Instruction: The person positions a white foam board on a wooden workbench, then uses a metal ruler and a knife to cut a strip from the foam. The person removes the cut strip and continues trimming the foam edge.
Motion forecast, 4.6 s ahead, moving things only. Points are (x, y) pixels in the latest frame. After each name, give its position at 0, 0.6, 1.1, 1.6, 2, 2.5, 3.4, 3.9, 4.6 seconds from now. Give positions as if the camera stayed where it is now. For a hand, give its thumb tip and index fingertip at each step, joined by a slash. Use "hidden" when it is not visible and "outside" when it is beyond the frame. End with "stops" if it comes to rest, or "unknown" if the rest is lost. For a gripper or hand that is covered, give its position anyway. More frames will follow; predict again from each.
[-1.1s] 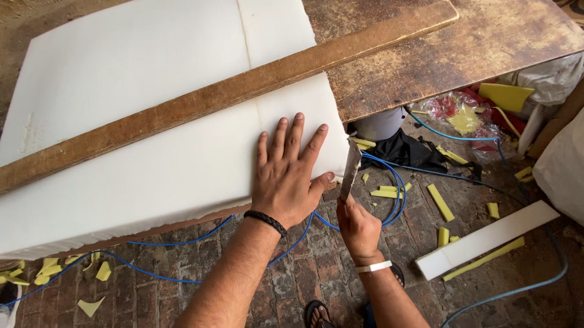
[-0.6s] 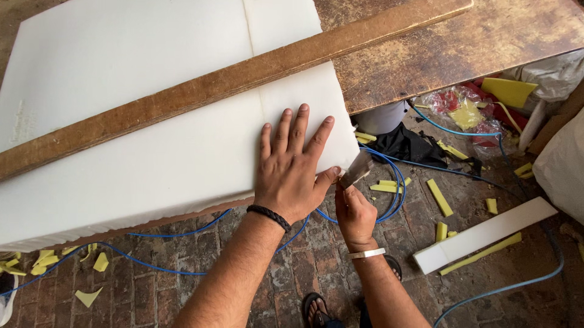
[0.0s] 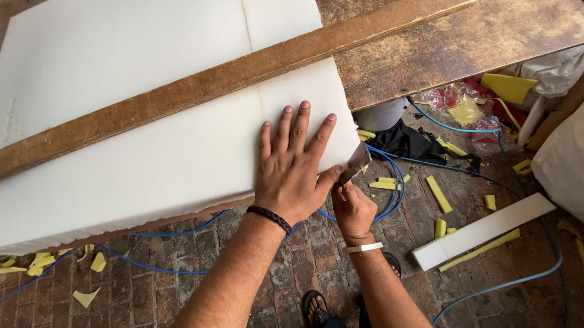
white foam board: (173, 108) (173, 108) (173, 108) (173, 108) (173, 108) (173, 108) (181, 91) (181, 93) (186, 77)
long wooden straightedge: (219, 82) (219, 82) (219, 82) (219, 82) (219, 82) (219, 82) (150, 92) (178, 89) (323, 25)
long metal cutting blade: (356, 164) (343, 189) (390, 195) (365, 159) (393, 153) (360, 149) outside (263, 26) (438, 26)
left hand: (339, 167)/(330, 116) (342, 170)/(335, 115) (343, 173)/(334, 109) (366, 162)/(363, 163) (348, 111)/(345, 116) (299, 117)/(293, 121) (281, 148)/(226, 127) (271, 147)/(219, 129) (331, 119)/(279, 89)
right hand: (337, 188)/(341, 173) (339, 209)/(342, 196) (378, 266)/(376, 253) (428, 247)/(414, 251) (483, 212)/(475, 221) (455, 189)/(465, 197) (275, 28)/(281, 29) (315, 73)/(317, 76) (440, 74)/(440, 82)

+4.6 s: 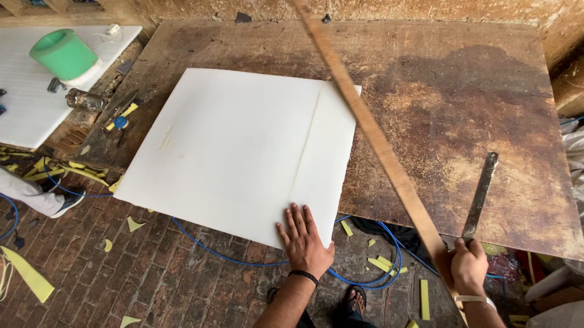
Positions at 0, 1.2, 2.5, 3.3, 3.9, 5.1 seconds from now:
white foam board: (251, 150) (239, 167) (222, 153) (213, 208) (205, 222) (226, 170)
long wooden straightedge: (379, 144) (344, 246) stops
long metal cutting blade: (480, 198) (319, 101) (261, 212) (257, 256) (262, 256) (310, 304)
left hand: (329, 243)/(301, 205) (214, 299)/(230, 257) (211, 261)/(189, 243) (214, 289)/(208, 290) (210, 294)/(203, 295) (200, 282)/(184, 270)
right hand: (458, 240)/(457, 245) (341, 143)/(347, 142) (261, 277)/(264, 270) (241, 274)/(245, 275) (244, 278)/(246, 277) outside/(327, 327)

